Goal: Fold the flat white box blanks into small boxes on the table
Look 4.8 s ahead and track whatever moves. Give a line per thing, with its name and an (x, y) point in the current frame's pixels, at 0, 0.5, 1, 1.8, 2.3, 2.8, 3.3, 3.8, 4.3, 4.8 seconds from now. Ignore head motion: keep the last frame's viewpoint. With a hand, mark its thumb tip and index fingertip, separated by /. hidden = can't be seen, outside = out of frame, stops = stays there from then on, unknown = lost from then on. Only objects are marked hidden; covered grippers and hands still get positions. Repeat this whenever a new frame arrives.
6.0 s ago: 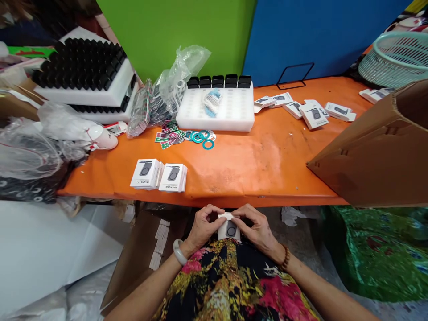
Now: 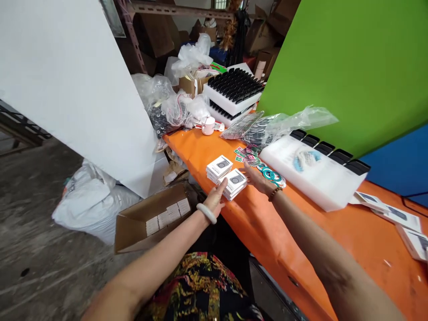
stack of small white boxes: (234, 184) (239, 188) (248, 195) (249, 194) (248, 195) (209, 218) (148, 218) (155, 225) (158, 226) (159, 225)
left hand: (227, 177)/(230, 182) (243, 192)/(230, 182) (250, 211)/(232, 181) (257, 214)/(236, 179) (255, 212)/(237, 179) (216, 231)/(202, 193) (152, 230)/(140, 207) (141, 234)/(140, 226) (143, 229)/(140, 224) (143, 228)/(141, 224)

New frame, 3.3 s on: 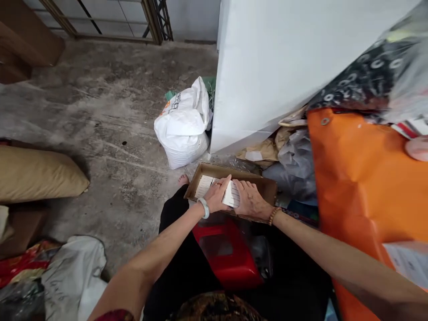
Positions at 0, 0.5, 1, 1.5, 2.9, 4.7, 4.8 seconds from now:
stack of small white boxes: (232, 193) (216, 189) (216, 190) (215, 188) (214, 186) hidden hidden
stack of small white boxes: (409, 261) hidden hidden hidden hidden outside outside
left hand: (230, 210)/(230, 175) (204, 189)/(205, 180) (207, 185)/(205, 177) (207, 184)/(205, 177) (209, 181)/(207, 175) unknown
right hand: (234, 206)/(234, 182) (220, 198)/(220, 182) (215, 200)/(214, 187) (215, 198)/(214, 188) (208, 195)/(208, 191) outside outside

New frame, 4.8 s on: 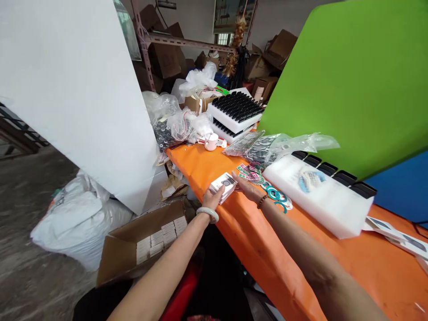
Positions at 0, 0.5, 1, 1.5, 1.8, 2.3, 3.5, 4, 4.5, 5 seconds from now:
stack of small white boxes: (223, 187) (243, 202) (244, 203) (248, 203) (247, 203) (221, 214) (146, 244) (147, 249) stops
left hand: (225, 185)/(218, 186) (241, 216)/(232, 193) (249, 220)/(230, 189) (250, 221)/(231, 188) (248, 220)/(233, 188) (227, 227)/(211, 195) (142, 256)/(145, 252) (142, 255)/(146, 250) stops
right hand: (231, 174)/(226, 182) (252, 184)/(240, 185) (259, 185)/(241, 184) (265, 189)/(249, 186) (248, 213)/(243, 186) (224, 224)/(209, 198) (155, 246)/(149, 235) (157, 246)/(155, 239) (153, 248)/(154, 240) (149, 247)/(153, 243)

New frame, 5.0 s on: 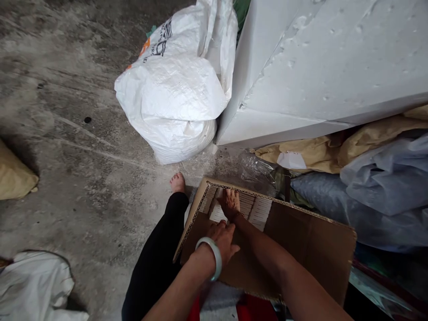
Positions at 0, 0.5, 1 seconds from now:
right hand: (219, 198)/(222, 194) (216, 200)/(216, 195) (211, 198)/(211, 192)

